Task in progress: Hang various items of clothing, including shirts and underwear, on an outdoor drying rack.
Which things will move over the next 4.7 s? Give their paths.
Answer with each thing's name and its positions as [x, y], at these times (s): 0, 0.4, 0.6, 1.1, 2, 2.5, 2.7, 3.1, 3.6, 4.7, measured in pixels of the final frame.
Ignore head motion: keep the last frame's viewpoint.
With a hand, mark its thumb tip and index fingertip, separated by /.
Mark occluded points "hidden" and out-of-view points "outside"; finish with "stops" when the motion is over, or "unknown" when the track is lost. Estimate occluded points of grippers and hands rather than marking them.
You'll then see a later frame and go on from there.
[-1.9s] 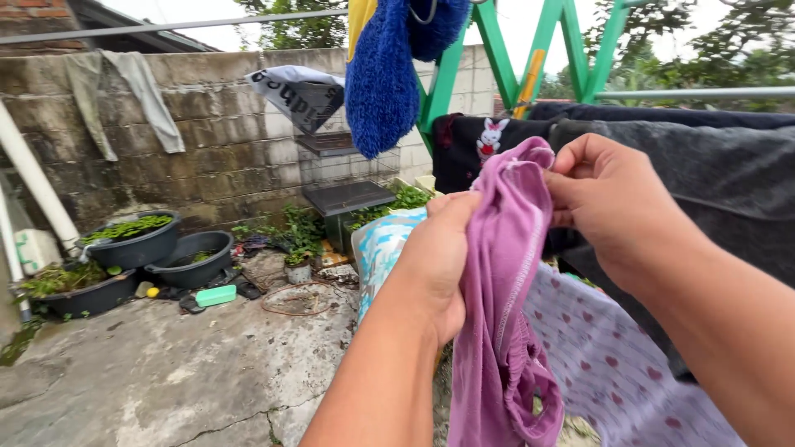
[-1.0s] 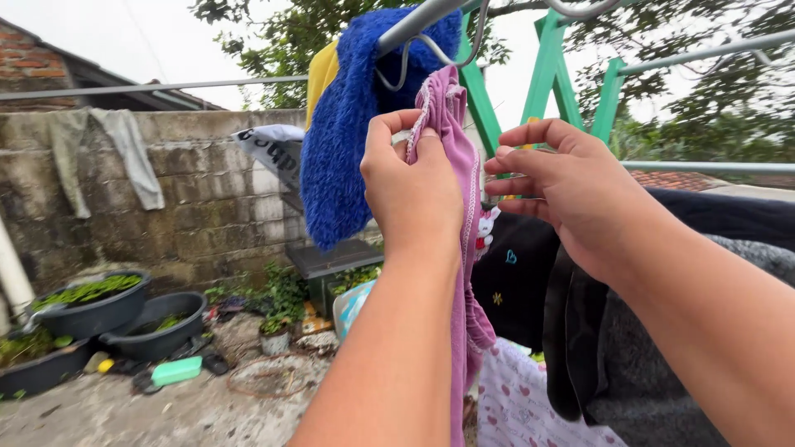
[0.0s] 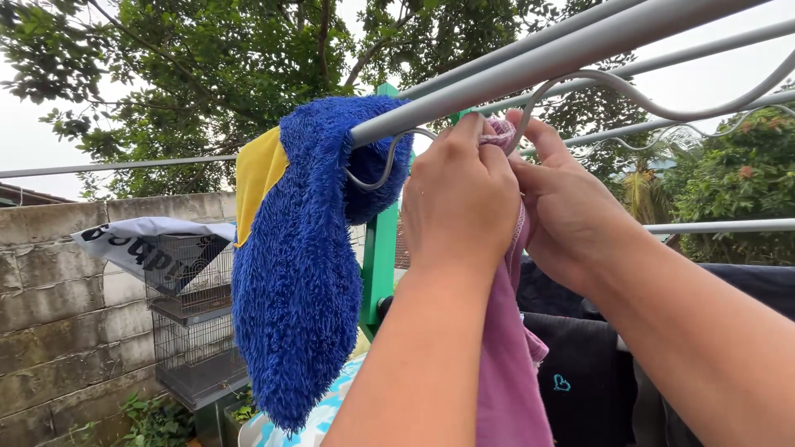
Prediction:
purple underwear: [507, 292] [500, 239] [495, 242] [497, 239] [487, 239] [487, 239] hidden hidden hidden hidden
left hand: [485, 141]/[487, 130] [521, 243]/[460, 191] [499, 294]/[454, 248] [516, 269]/[440, 240] [570, 353]/[493, 318] outside outside unknown
right hand: [505, 151]/[499, 120] [521, 177]/[503, 198] [526, 205]/[518, 241] [548, 280]/[531, 295] [586, 355]/[615, 329] outside outside unknown

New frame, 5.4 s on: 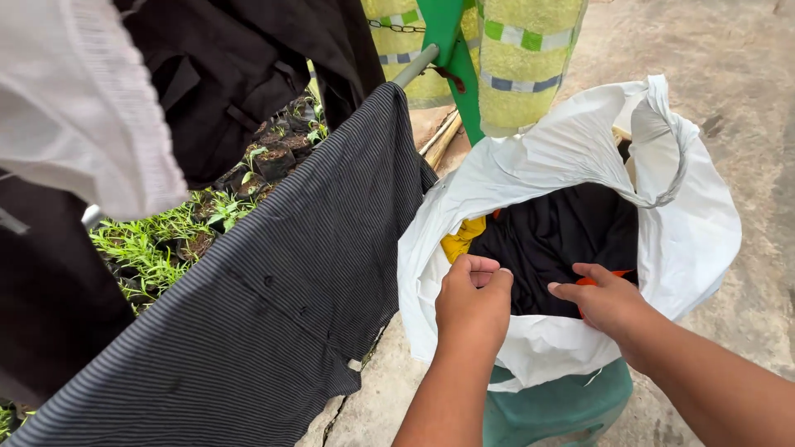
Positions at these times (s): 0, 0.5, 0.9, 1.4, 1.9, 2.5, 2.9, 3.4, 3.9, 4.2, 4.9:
coral pink underwear: hidden hidden [629, 140] [629, 140] [568, 236] [571, 229] [582, 196] [493, 196] [449, 172] [409, 181] [311, 284]
black garment with orange patch: [556, 242] [556, 238] [545, 213] [499, 250] [479, 265] [493, 266] [492, 249] [524, 289] stops
left hand: [506, 274]/[495, 271] [529, 276]/[518, 276] [504, 199]/[509, 233] [465, 276]/[467, 249] [439, 291]/[421, 273] [482, 258]/[426, 298] [566, 261]/[538, 233] [524, 221]/[505, 212] [417, 128]/[435, 129] [306, 95]/[341, 85] [263, 83]/[298, 138]
right hand: [552, 289]/[576, 271] [578, 243]/[606, 237] [555, 195]/[565, 207] [536, 215]/[560, 203] [546, 252]/[558, 253] [570, 218]/[564, 225] [586, 152]/[575, 146] [516, 144]/[484, 159] [435, 125]/[423, 147] [431, 66]/[396, 128] [328, 205]/[314, 222]

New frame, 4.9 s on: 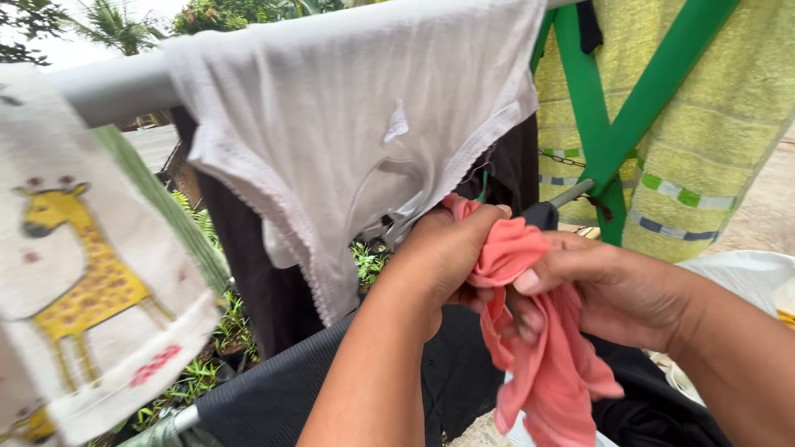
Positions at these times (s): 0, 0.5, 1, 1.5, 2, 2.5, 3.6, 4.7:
coral pink underwear: [534, 317] outside hidden hidden hidden hidden hidden hidden
left hand: [503, 201]/[506, 233] [345, 304]/[371, 328] outside unknown
right hand: [528, 279]/[511, 287] [394, 310]/[371, 339] outside unknown

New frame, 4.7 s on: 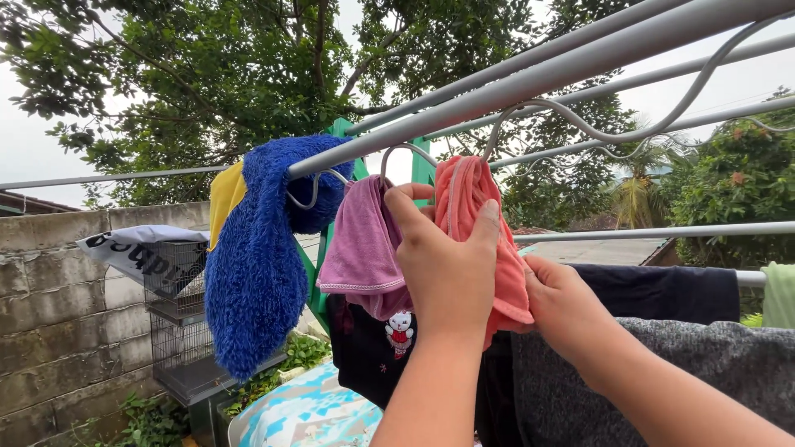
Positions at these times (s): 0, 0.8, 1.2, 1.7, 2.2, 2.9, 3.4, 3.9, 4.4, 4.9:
left hand: [492, 201]/[427, 190] [653, 368]/[590, 363] outside unknown
right hand: [504, 268]/[484, 281] [652, 317]/[645, 330] outside unknown

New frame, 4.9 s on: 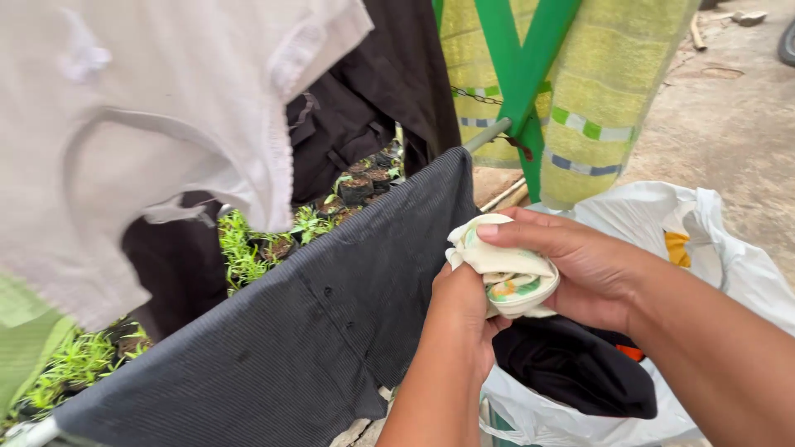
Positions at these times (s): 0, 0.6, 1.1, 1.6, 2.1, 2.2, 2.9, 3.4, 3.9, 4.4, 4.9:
cream garment with green print: [507, 267] [345, 332] outside hidden hidden hidden hidden hidden hidden hidden hidden
left hand: [485, 240]/[497, 239] [291, 330]/[319, 304] outside unknown
right hand: [486, 227]/[472, 233] [352, 210]/[340, 227] [1, 439]/[21, 414] unknown

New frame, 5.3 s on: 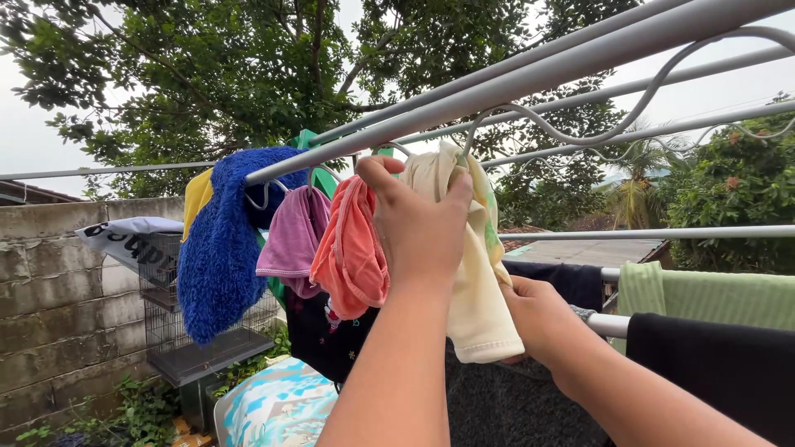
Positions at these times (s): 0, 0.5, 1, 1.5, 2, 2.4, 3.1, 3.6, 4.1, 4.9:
cream garment with green print: [472, 255] [440, 237] [439, 240] [439, 240] hidden hidden hidden hidden hidden hidden
left hand: [463, 176]/[396, 166] [500, 279]/[361, 299] [587, 385]/[479, 402] outside/[729, 443] outside unknown
right hand: [483, 279]/[472, 306] [499, 282]/[511, 298] [606, 377]/[602, 388] outside outside unknown

